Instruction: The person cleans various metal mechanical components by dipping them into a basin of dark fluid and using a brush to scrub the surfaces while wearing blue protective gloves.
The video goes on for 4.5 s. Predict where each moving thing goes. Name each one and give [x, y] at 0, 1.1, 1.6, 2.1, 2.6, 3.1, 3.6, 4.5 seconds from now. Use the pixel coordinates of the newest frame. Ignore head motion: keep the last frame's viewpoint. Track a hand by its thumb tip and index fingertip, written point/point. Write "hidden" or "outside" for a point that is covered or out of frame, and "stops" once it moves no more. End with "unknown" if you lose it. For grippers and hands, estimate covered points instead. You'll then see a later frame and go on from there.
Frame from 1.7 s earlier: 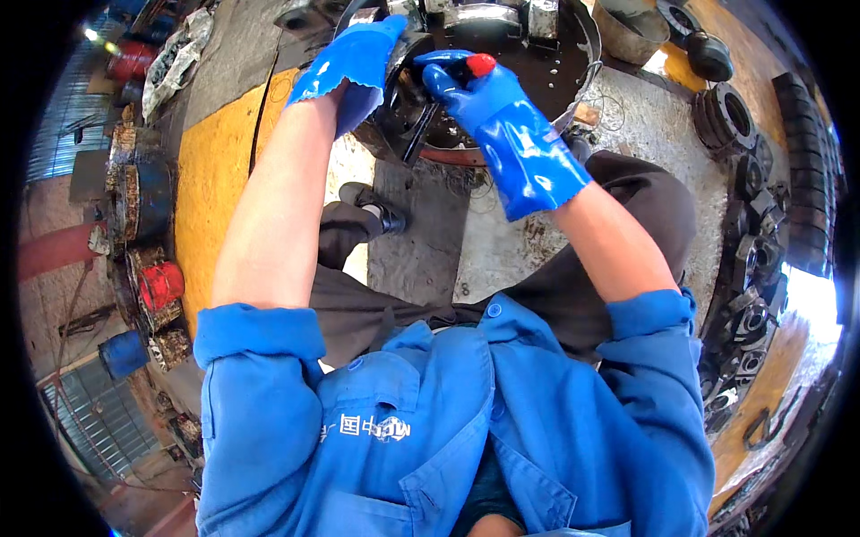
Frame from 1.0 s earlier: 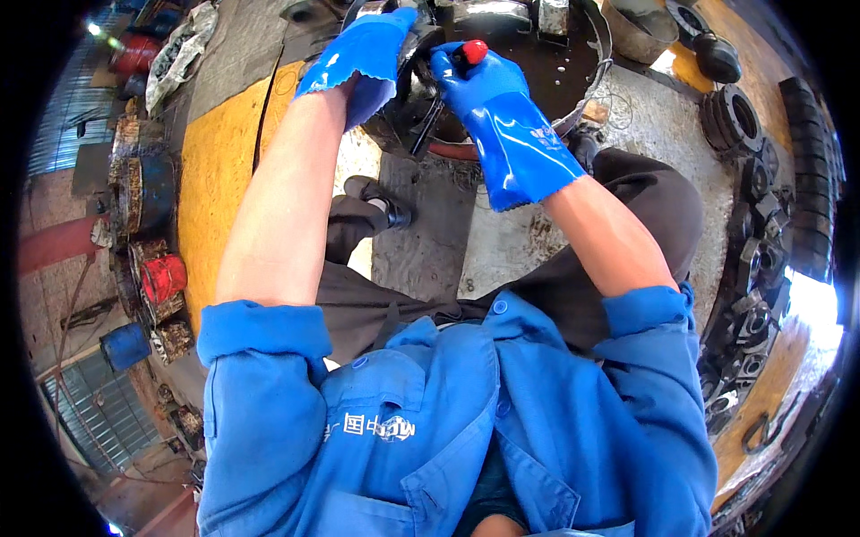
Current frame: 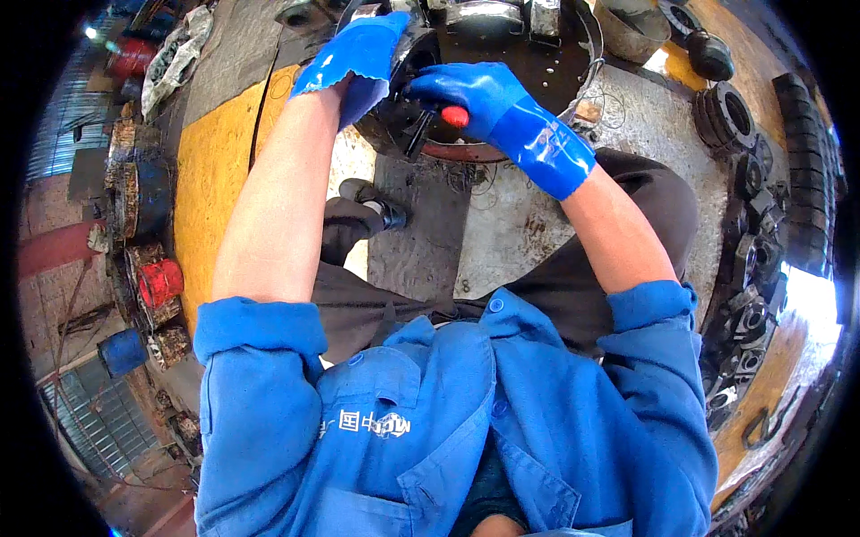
brush with red-tipped handle: [443, 111] [422, 75] [451, 46] [458, 57] [454, 61] [443, 60] [475, 55] [490, 62]
right hand: [436, 96]/[405, 77] [406, 98]/[399, 81] [423, 64]/[432, 60] [430, 66]/[444, 71] [424, 69]/[434, 75] [422, 68]/[432, 69] [442, 67]/[446, 63] [469, 69]/[464, 57]

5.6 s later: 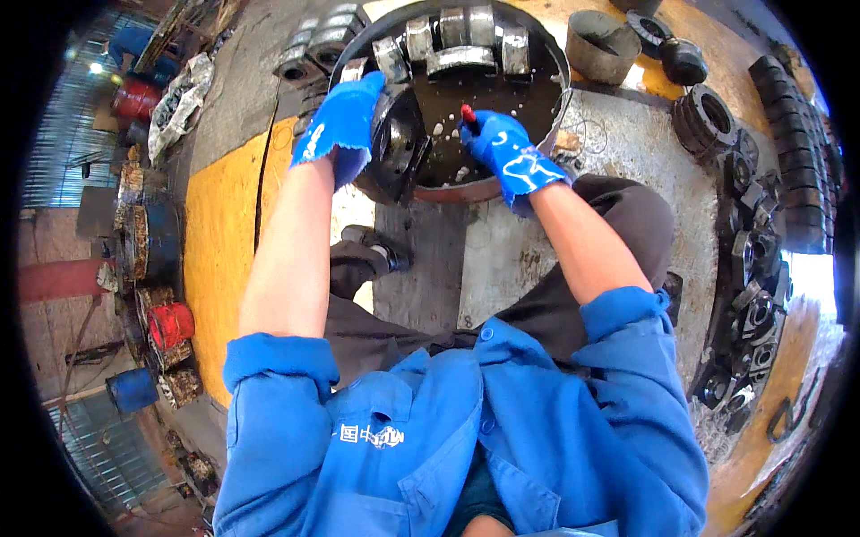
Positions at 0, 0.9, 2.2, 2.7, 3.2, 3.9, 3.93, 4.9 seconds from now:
metal bearing housing block: [390, 142] [386, 147] [374, 144] [372, 132] [374, 136] [397, 138] [400, 137] [368, 138]
left hand: [381, 74]/[386, 81] [371, 78]/[371, 90] [362, 78]/[379, 93] [318, 105]/[334, 93] [357, 120]/[373, 105] [365, 138]/[379, 102] [366, 140]/[381, 102] [351, 110]/[364, 104]
right hand: [463, 129]/[467, 124] [378, 124]/[363, 131] [340, 140]/[346, 157] [363, 129]/[351, 136] [366, 136]/[356, 136] [388, 136]/[390, 131] [395, 135]/[397, 129] [363, 129]/[363, 140]

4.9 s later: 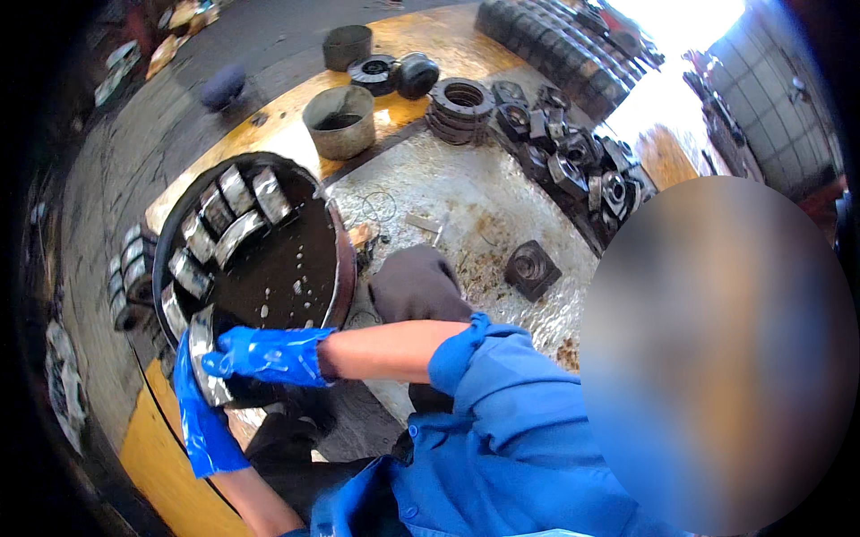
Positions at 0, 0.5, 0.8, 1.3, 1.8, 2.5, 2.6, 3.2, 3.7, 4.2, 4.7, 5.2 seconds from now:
brush with red-tipped handle: hidden hidden [255, 354] [255, 354] [255, 354] [255, 354] [255, 354] [273, 315] [290, 340] [295, 348] [290, 345] [276, 330]
metal bearing housing block: [222, 357] [233, 310] [484, 54] [532, 115] stops
metal bearing housing block: [239, 236] [239, 236] [239, 236] [239, 236] [239, 236] [239, 236] [239, 236] [239, 236] [239, 236] [246, 234] [245, 242] [247, 287]
left hand: [194, 339]/[199, 324] [197, 271]/[206, 264] [461, 18]/outside [182, 205]/[181, 187] [187, 307]/[186, 289] [170, 319]/[164, 303] [166, 317]/[162, 303] [187, 303]/[185, 290] [236, 316]/[207, 298] [243, 247]/[232, 227] [229, 250]/[230, 249] [242, 314]/[231, 305]
right hand: [213, 364]/[219, 367] [234, 302]/[233, 307] [455, 86]/[455, 74] [383, 107]/[399, 79] [275, 210]/[270, 188] [299, 297]/[279, 282] [293, 320]/[273, 308] [299, 310]/[299, 297] [308, 336]/[303, 329] [312, 340]/[309, 337] [300, 330]/[299, 329] [285, 324]/[284, 319]

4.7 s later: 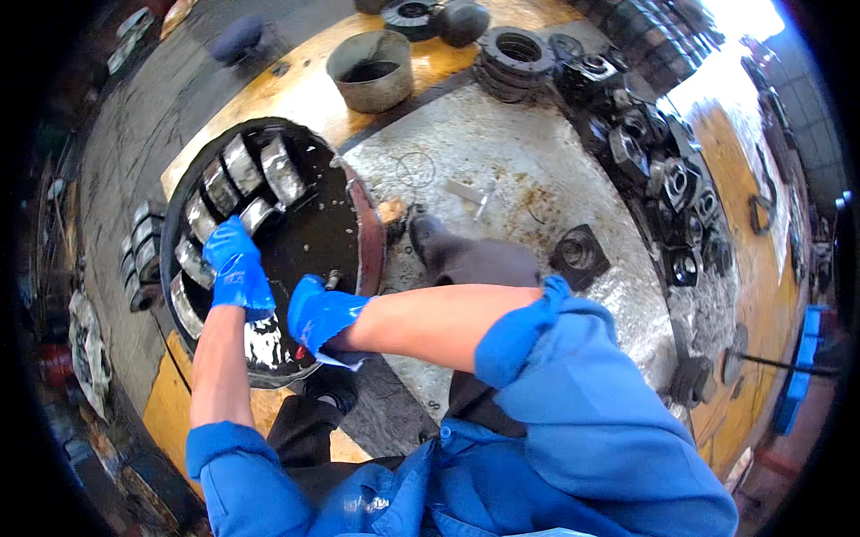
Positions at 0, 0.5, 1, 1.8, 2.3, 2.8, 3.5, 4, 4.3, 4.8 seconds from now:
brush with red-tipped handle: [302, 350] [286, 336] [288, 256] [289, 279] [275, 330] [227, 299] [237, 322] [273, 236] [280, 249] [294, 266]
metal bearing housing block: [253, 222] [257, 273] [257, 293] [266, 297] [263, 299] [258, 302] [255, 324] [272, 277] [271, 283] [248, 291]
left hand: [236, 231]/[236, 229] [252, 301]/[240, 292] [254, 316]/[237, 302] [248, 319]/[230, 293] [245, 306]/[236, 286] [254, 315]/[245, 292] [214, 310]/[228, 298] [285, 300]/[249, 276] [287, 301]/[251, 281] [250, 303]/[243, 289]
right hand: [314, 328]/[314, 325] [298, 323]/[297, 316] [271, 270]/[283, 275] [285, 274]/[290, 277] [284, 308]/[289, 294] [248, 274]/[250, 260] [248, 307]/[249, 300] [283, 230]/[307, 230] [284, 246]/[302, 257] [285, 259]/[280, 274]

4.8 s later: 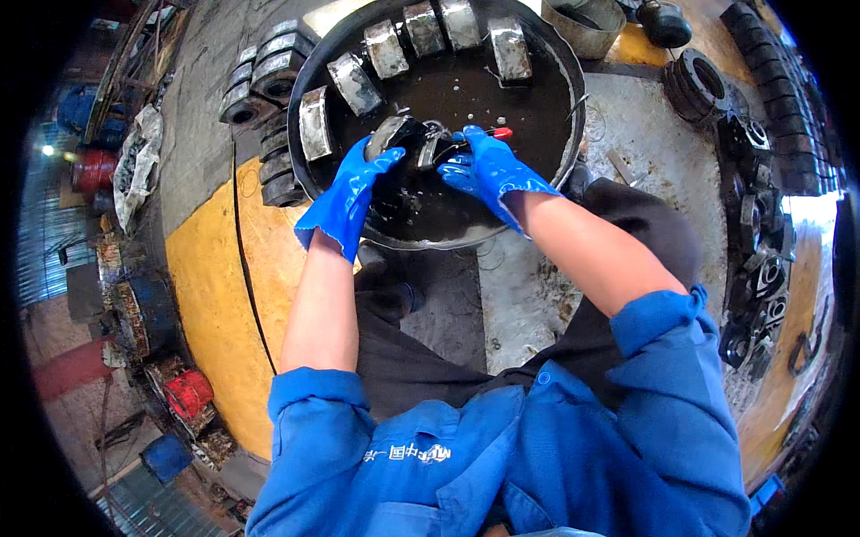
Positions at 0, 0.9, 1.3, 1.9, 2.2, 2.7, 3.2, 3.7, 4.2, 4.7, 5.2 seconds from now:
brush with red-tipped handle: [489, 134] [416, 170] [435, 203] [415, 143] [471, 144] [421, 135] [443, 198] [442, 185] [456, 137] [474, 136] [423, 142]
left hand: [398, 152]/[385, 138] [370, 139]/[376, 136] [372, 137]/[382, 134] [373, 138]/[377, 133] [372, 138]/[375, 134] [372, 137]/[378, 134] [372, 137]/[380, 133] [373, 134]/[384, 131] [380, 131]/[389, 129] [368, 139]/[384, 134] [366, 135]/[386, 129]
right hand: [463, 127]/[445, 139] [410, 184]/[404, 174] [422, 192]/[411, 184] [405, 158]/[408, 156] [433, 142]/[424, 139] [395, 155]/[389, 151] [440, 187]/[427, 179] [423, 176]/[402, 170] [415, 144]/[411, 146] [425, 131]/[414, 132] [403, 160]/[397, 154]

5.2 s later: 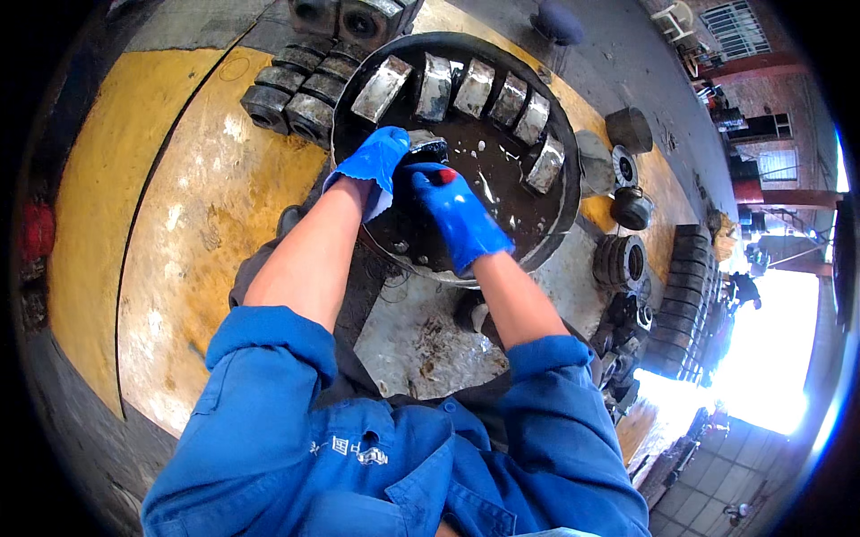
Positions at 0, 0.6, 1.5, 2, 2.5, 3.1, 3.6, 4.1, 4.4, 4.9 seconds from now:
brush with red-tipped handle: [441, 176] [468, 197] [418, 212] [489, 179] [482, 172] [472, 165] [475, 166] [474, 179] [466, 179] [485, 223]
metal bearing housing block: [422, 150] [428, 152] [433, 152] [449, 155] [440, 152] [437, 151] [446, 155] [447, 153] [442, 155] [441, 160]
left hand: [412, 135]/[425, 143] [420, 148]/[431, 149] [420, 142]/[420, 143] [430, 146]/[430, 141] [423, 142]/[421, 139] [423, 143]/[422, 141] [427, 144]/[425, 141] [425, 143]/[426, 139] [425, 140]/[428, 141] [423, 136]/[428, 143]
right hand: [415, 176]/[411, 166] [424, 176]/[417, 165] [415, 200]/[411, 180] [446, 161]/[434, 160] [422, 195]/[420, 176] [440, 167]/[435, 175] [446, 172]/[446, 174] [443, 178]/[441, 174] [441, 177]/[441, 172] [433, 183]/[429, 171]

